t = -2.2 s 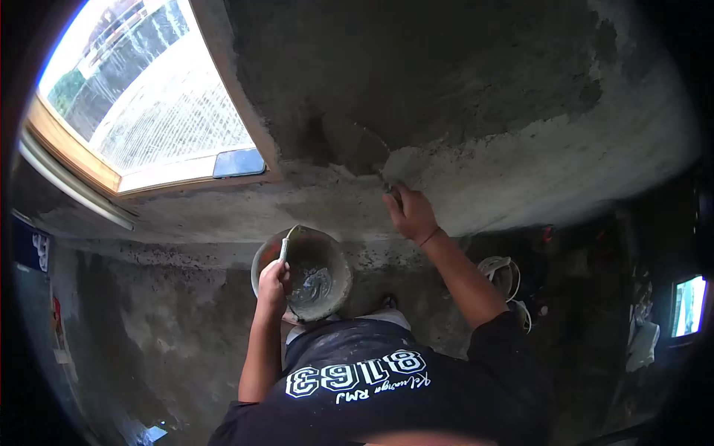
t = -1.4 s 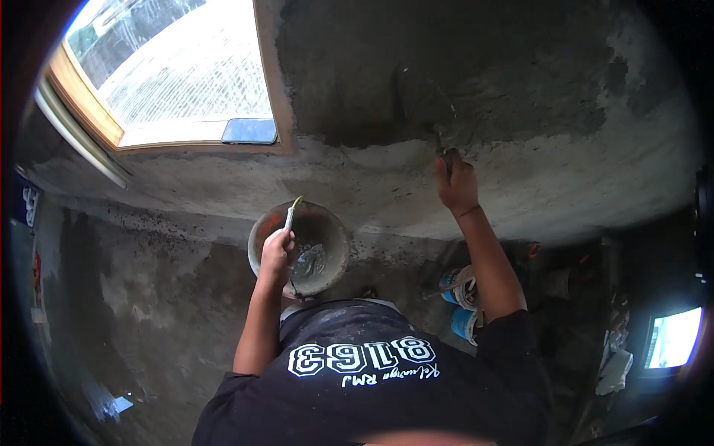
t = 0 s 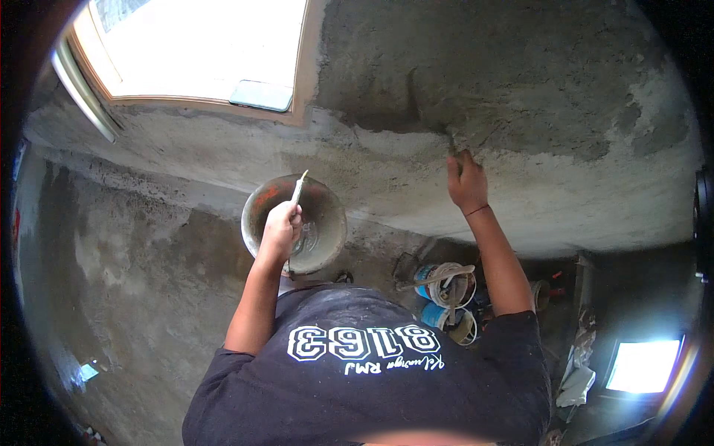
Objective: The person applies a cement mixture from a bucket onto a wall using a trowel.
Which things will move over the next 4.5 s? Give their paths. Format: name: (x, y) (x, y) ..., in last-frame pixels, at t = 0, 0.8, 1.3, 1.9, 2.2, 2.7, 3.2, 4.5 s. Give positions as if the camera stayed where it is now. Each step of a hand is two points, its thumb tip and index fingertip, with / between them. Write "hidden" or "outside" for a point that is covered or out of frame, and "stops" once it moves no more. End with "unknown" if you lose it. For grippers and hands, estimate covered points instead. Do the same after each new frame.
metal trowel: (440, 113) (486, 162) (495, 95) (501, 68) (431, 126) (481, 59) (477, 84) (487, 47)
right hand: (447, 161)/(457, 157) (488, 201)/(495, 203) (488, 142)/(472, 151) (497, 123)/(478, 131) (444, 171)/(447, 179) (470, 113)/(460, 132) (471, 145)/(462, 158) (475, 111)/(477, 108)

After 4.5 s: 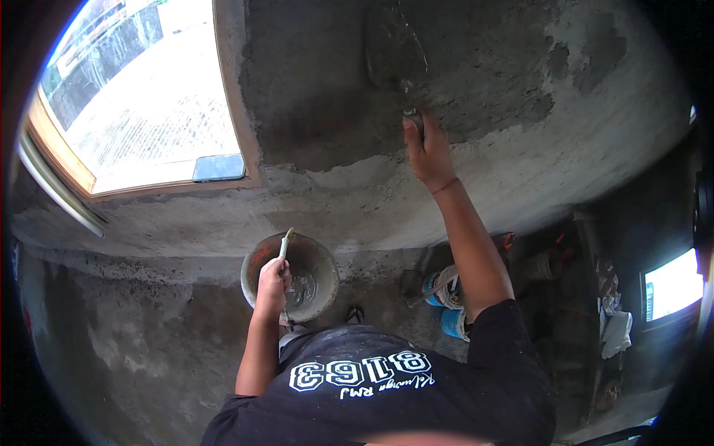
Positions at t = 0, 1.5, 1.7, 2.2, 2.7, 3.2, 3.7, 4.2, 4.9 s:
cement-stained orange bucket: (292, 277) hidden (287, 283) (284, 279) (287, 279) (309, 266) (368, 250) (417, 251) (432, 250)
metal trowel: (399, 56) (392, 127) (412, 54) (404, 97) (457, 138) (419, 176) (393, 261) (417, 255) (399, 273)
right hand: (407, 123)/(412, 117) (401, 172)/(405, 169) (417, 110)/(415, 129) (410, 155)/(414, 155) (452, 180)/(446, 185) (430, 216)/(430, 218) (441, 264)/(436, 243) (428, 248)/(427, 246) (435, 270)/(433, 264)

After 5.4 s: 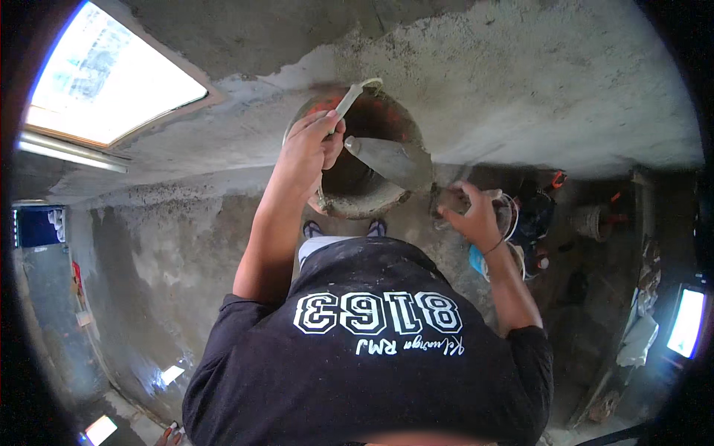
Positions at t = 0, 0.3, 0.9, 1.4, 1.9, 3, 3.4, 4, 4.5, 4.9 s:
cement-stained orange bucket: (357, 156) (331, 154) (287, 150) (266, 153) (256, 166) (259, 179) (259, 182) (262, 181) (268, 183) (262, 186)
metal trowel: (402, 167) (409, 164) (439, 54) (363, 44) (387, 5) (333, 28) outside outside outside (382, 7)
left hand: (333, 112)/(343, 128) (310, 112)/(320, 127) (257, 124)/(266, 135) (239, 132)/(247, 142) (230, 147)/(234, 158) (237, 160)/(242, 170) (236, 164)/(242, 173) (243, 161)/(248, 171) (248, 163)/(253, 174) (246, 166)/(251, 177)
right hand: (444, 210)/(454, 189) (442, 216)/(451, 193) (442, 129)/(455, 103) (391, 105)/(397, 88) (396, 73)/(404, 65) (360, 80)/(371, 79) (383, 52)/(384, 57) (394, 51)/(394, 50) (387, 61)/(387, 65) (379, 73)/(382, 71)

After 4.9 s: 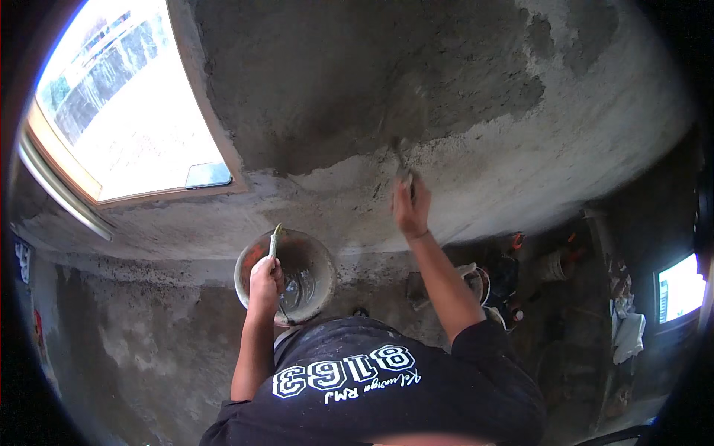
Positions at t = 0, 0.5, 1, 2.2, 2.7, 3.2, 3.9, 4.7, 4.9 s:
cement-stained orange bucket: (288, 277) (288, 276) (292, 277) (295, 272) (295, 273) (293, 274) (300, 272) (306, 276) (308, 266)
metal trowel: (402, 123) (392, 116) (401, 116) (422, 123) (420, 149) (403, 196) (324, 259) (308, 274) (316, 257)
left hand: (271, 257)/(276, 267) (272, 256)/(277, 267) (276, 255)/(281, 267) (278, 254)/(283, 265) (280, 252)/(284, 262) (277, 247)/(283, 258) (292, 231)/(300, 246) (303, 236)/(310, 249) (290, 229)/(298, 242)
right hand: (401, 180)/(396, 177) (392, 180)/(390, 171) (402, 176)/(401, 168) (419, 183)/(411, 185) (418, 203)/(411, 209) (413, 239)/(411, 250) (365, 257)/(359, 247) (342, 276)/(338, 270) (362, 279)/(361, 263)

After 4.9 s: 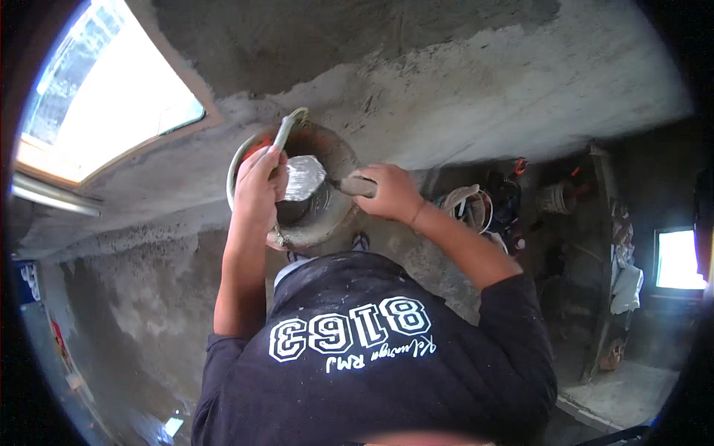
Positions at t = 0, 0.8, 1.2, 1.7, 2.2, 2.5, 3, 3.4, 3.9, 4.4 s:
cement-stained orange bucket: (298, 187) (316, 176) (315, 172) (322, 174) (323, 176) (320, 179) (314, 187) (309, 193) (301, 195) (301, 192)
metal trowel: (308, 178) (491, 94) (490, 66) (482, 64) (448, 74) (470, 41) (497, 45) (426, 71) (471, 55) (491, 43)
left hand: (274, 147)/(285, 160) (274, 147)/(280, 160) (269, 159)/(276, 169) (276, 162)/(282, 172) (276, 164)/(283, 175) (275, 167)/(281, 177) (269, 176)/(274, 187) (263, 180)/(268, 190) (254, 179)/(261, 188) (253, 175)/(259, 185)
right hand: (361, 198)/(359, 181) (475, 150)/(475, 144) (483, 115)/(467, 108) (474, 118)/(463, 110) (440, 121)/(434, 121) (451, 84)/(440, 84) (469, 84)/(459, 87) (420, 116)/(412, 116) (457, 91)/(448, 98) (473, 80)/(464, 88)

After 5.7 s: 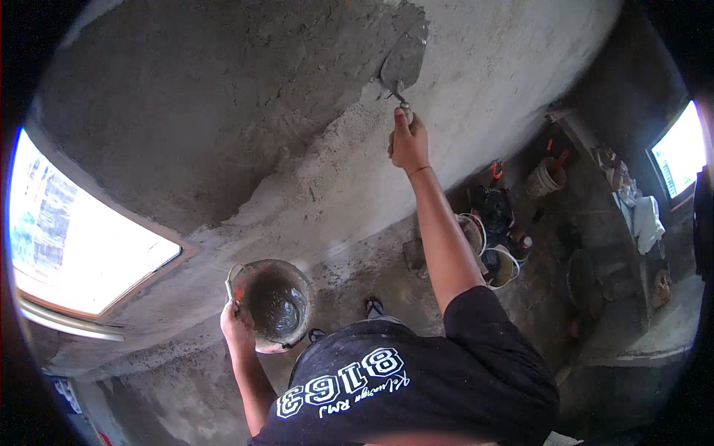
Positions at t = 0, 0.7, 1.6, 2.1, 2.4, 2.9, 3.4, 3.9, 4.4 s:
cement-stained orange bucket: (271, 304) (266, 306) (264, 306) (256, 303) (254, 306) (259, 306) (267, 312) (251, 322) (245, 303)
metal trowel: (402, 67) (377, 101) (386, 116) (324, 222) (316, 245) (289, 272) (301, 300) (280, 317) (302, 264)
left hand: (231, 301)/(236, 308) (228, 298)/(234, 305) (227, 300)/(232, 307) (219, 292)/(228, 296) (217, 287)/(230, 294) (236, 272)/(250, 276) (259, 269)/(268, 275) (230, 284)/(245, 290) (214, 280)/(228, 285)
right hand: (398, 112)/(396, 124) (380, 145)/(378, 157) (380, 164)/(371, 168) (363, 253)/(367, 242) (370, 251)/(367, 230) (307, 253)/(309, 250) (316, 284)/(319, 281) (305, 294)/(298, 291) (359, 269)/(353, 251)

